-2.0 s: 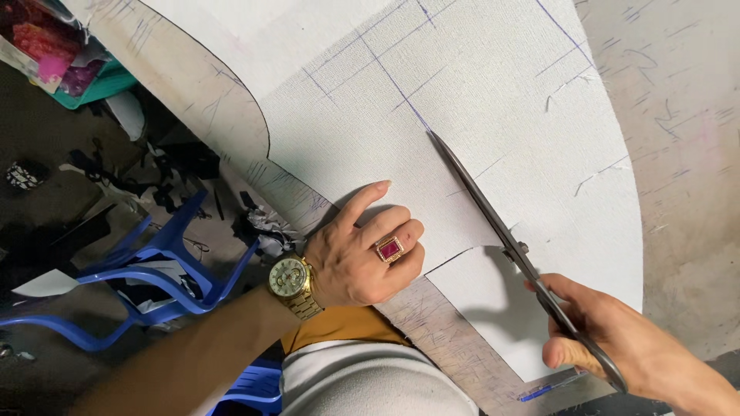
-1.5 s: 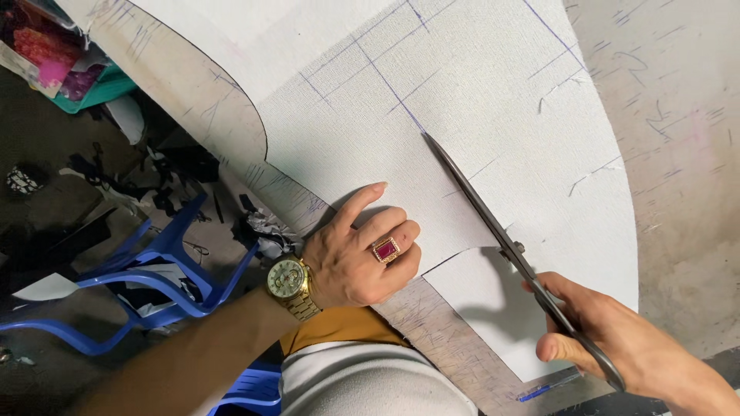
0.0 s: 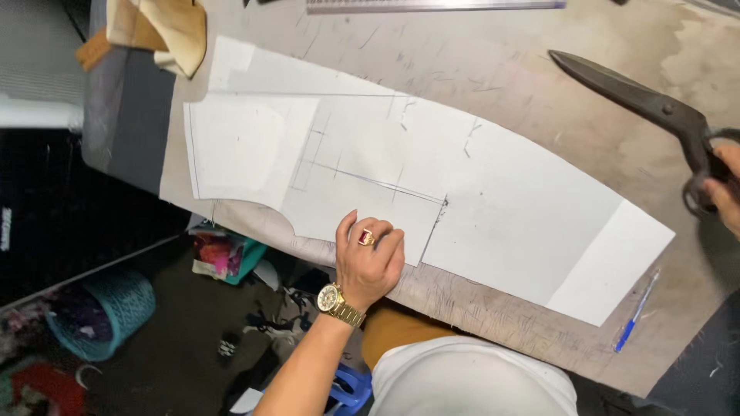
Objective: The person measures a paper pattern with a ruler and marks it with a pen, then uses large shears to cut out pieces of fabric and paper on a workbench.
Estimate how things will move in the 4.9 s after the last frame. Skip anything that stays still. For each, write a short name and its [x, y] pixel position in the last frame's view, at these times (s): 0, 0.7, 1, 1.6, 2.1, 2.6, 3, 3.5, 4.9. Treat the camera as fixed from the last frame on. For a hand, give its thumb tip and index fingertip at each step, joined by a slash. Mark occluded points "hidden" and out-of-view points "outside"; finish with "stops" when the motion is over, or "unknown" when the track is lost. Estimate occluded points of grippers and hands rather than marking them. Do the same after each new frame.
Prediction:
black fabric pattern piece with white backing: [428, 185] [436, 190] [441, 190] [446, 183] stops
clear plastic ruler: [436, 6] [436, 6] [436, 6] outside [409, 1] outside [323, 141] [354, 157] [350, 154]
blue and clear ballpoint pen: [637, 312] [637, 312] [642, 311] [650, 310] [607, 297] [562, 333] [550, 307] stops
left hand: [398, 236]/[400, 236] [400, 220]/[402, 188] [362, 125]/[372, 112] [387, 22]/outside [347, 21]/[366, 7] outside [304, 136]/[319, 123] [338, 150]/[348, 143] [336, 146]/[340, 141]
right hand: [702, 179]/[706, 153] [613, 224]/[633, 209] [626, 222]/[668, 204] [634, 318]/[629, 324] [612, 292]/[595, 288] [570, 319]/[579, 337] [545, 290]/[565, 294] [548, 293]/[570, 294] [544, 287]/[564, 291]

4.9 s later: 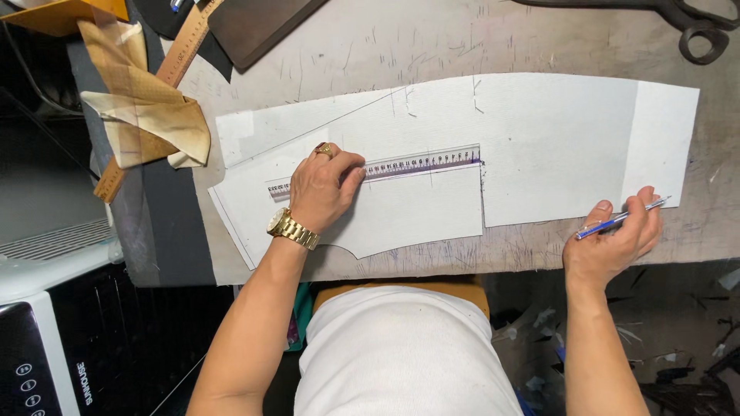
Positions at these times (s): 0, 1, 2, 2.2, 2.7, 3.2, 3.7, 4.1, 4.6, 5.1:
black fabric pattern piece with white backing: [465, 156] [465, 156] [465, 156] [465, 156] [458, 159] [543, 196] [492, 176] [469, 178] [480, 176] [480, 176]
clear plastic ruler: [375, 171] [376, 172] [375, 166] [355, 106] [313, 28] [313, 28] [313, 28] [313, 28] [330, 28] [409, 146]
blue and clear ballpoint pen: [622, 217] [603, 220] hidden hidden hidden hidden outside outside outside outside
left hand: [360, 170]/[360, 165] [359, 170]/[359, 165] [358, 159]/[359, 158] [339, 105]/[341, 102] [271, 145]/[263, 127] [231, 233]/[251, 216] [273, 209]/[242, 194] [254, 191]/[224, 166] [305, 52]/[310, 52] [394, 177]/[392, 180]

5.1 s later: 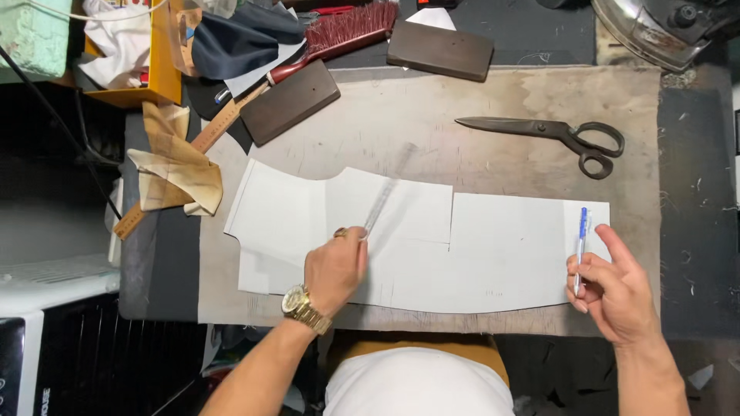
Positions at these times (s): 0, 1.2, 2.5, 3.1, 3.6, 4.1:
clear plastic ruler: [375, 214] [401, 243] [400, 238] [398, 237] [397, 239] [390, 238]
blue and clear ballpoint pen: [580, 251] [487, 192] [459, 180] [456, 181] [410, 173] [320, 195]
left hand: [363, 237]/[361, 239] [416, 273]/[409, 247] [415, 268]/[411, 247] [414, 268]/[409, 246] [415, 266]/[410, 244] [413, 265]/[407, 257]
right hand: [579, 267]/[590, 232] [502, 247]/[500, 238] [456, 240]/[457, 238] [454, 241]/[455, 238] [418, 229]/[416, 230] [370, 233]/[378, 235]

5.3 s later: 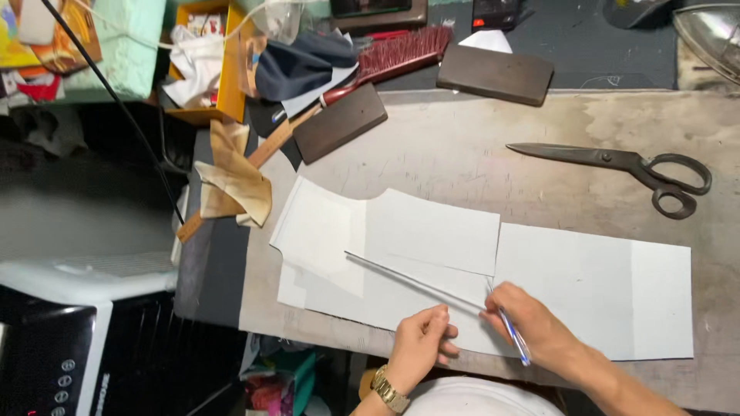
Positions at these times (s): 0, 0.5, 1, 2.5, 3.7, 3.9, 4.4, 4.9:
clear plastic ruler: [434, 290] [406, 224] [408, 247] [405, 245] [444, 246] stops
blue and clear ballpoint pen: [508, 324] [449, 294] [484, 339] [459, 303] [483, 284] [480, 278] [469, 282] [460, 309]
left hand: [446, 312]/[453, 314] [371, 231]/[391, 218] [392, 243]/[407, 237] [391, 243]/[406, 236] [449, 295]/[450, 248] stops
right hand: [485, 313]/[491, 314] [438, 280]/[443, 277] [478, 313]/[479, 308] [453, 281]/[452, 279] [466, 270]/[465, 265] [464, 266]/[461, 260] [456, 270]/[452, 267] [448, 295]/[445, 289]

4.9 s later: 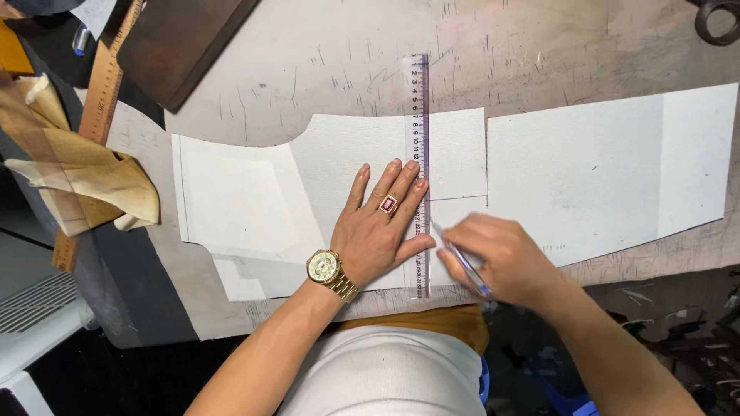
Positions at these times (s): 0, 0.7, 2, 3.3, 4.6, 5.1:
clear plastic ruler: [417, 178] [371, 200] [370, 196] [370, 196] [346, 183] [345, 185]
blue and clear ballpoint pen: [461, 261] [454, 235] [404, 264] [365, 257] [366, 228] [369, 262]
left hand: [436, 242]/[427, 183] [320, 209]/[349, 195] [329, 205]/[354, 188] [326, 203]/[353, 183] [364, 239]/[349, 190] [364, 240]/[350, 192]
right hand: [443, 250]/[436, 238] [423, 229]/[425, 213] [397, 246]/[400, 235] [373, 234]/[369, 231] [368, 222]/[367, 212] [366, 251]/[369, 237]

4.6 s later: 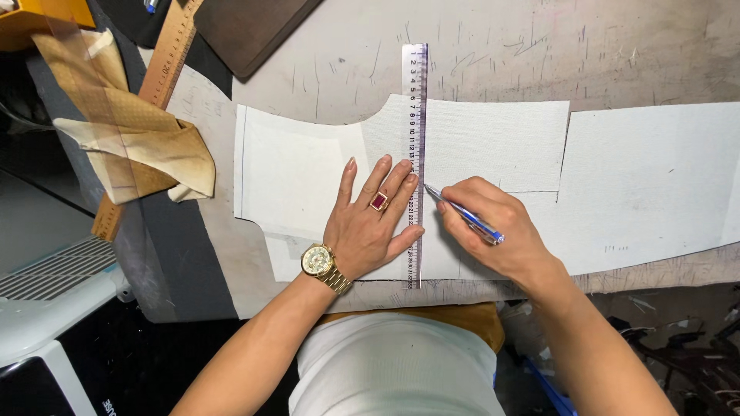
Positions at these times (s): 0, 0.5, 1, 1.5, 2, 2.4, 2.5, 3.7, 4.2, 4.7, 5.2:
large dark metal tailor's shears: outside outside outside outside outside outside outside [719, 265] [598, 385] [559, 349] [644, 357]
black fabric pattern piece with white backing: [532, 192] [532, 192] [532, 192] [532, 192] [532, 192] [537, 200] [524, 195] [498, 178] [500, 184] [487, 183] [481, 174]
clear plastic ruler: [413, 169] [412, 171] [256, 255] [244, 250] stops
blue and clear ballpoint pen: [465, 214] [453, 250] [726, 238] outside stops
left hand: [425, 227]/[417, 175] [425, 228]/[417, 178] [266, 257]/[253, 223] [686, 258]/[685, 254] [698, 239]/[673, 236] [717, 233]/[688, 231] [583, 239]/[587, 241] [480, 253]/[474, 260] [491, 255]/[473, 273] [493, 257]/[475, 274] [422, 249]/[418, 263]
right hand: [438, 210]/[435, 199] [429, 239]/[430, 225] unknown

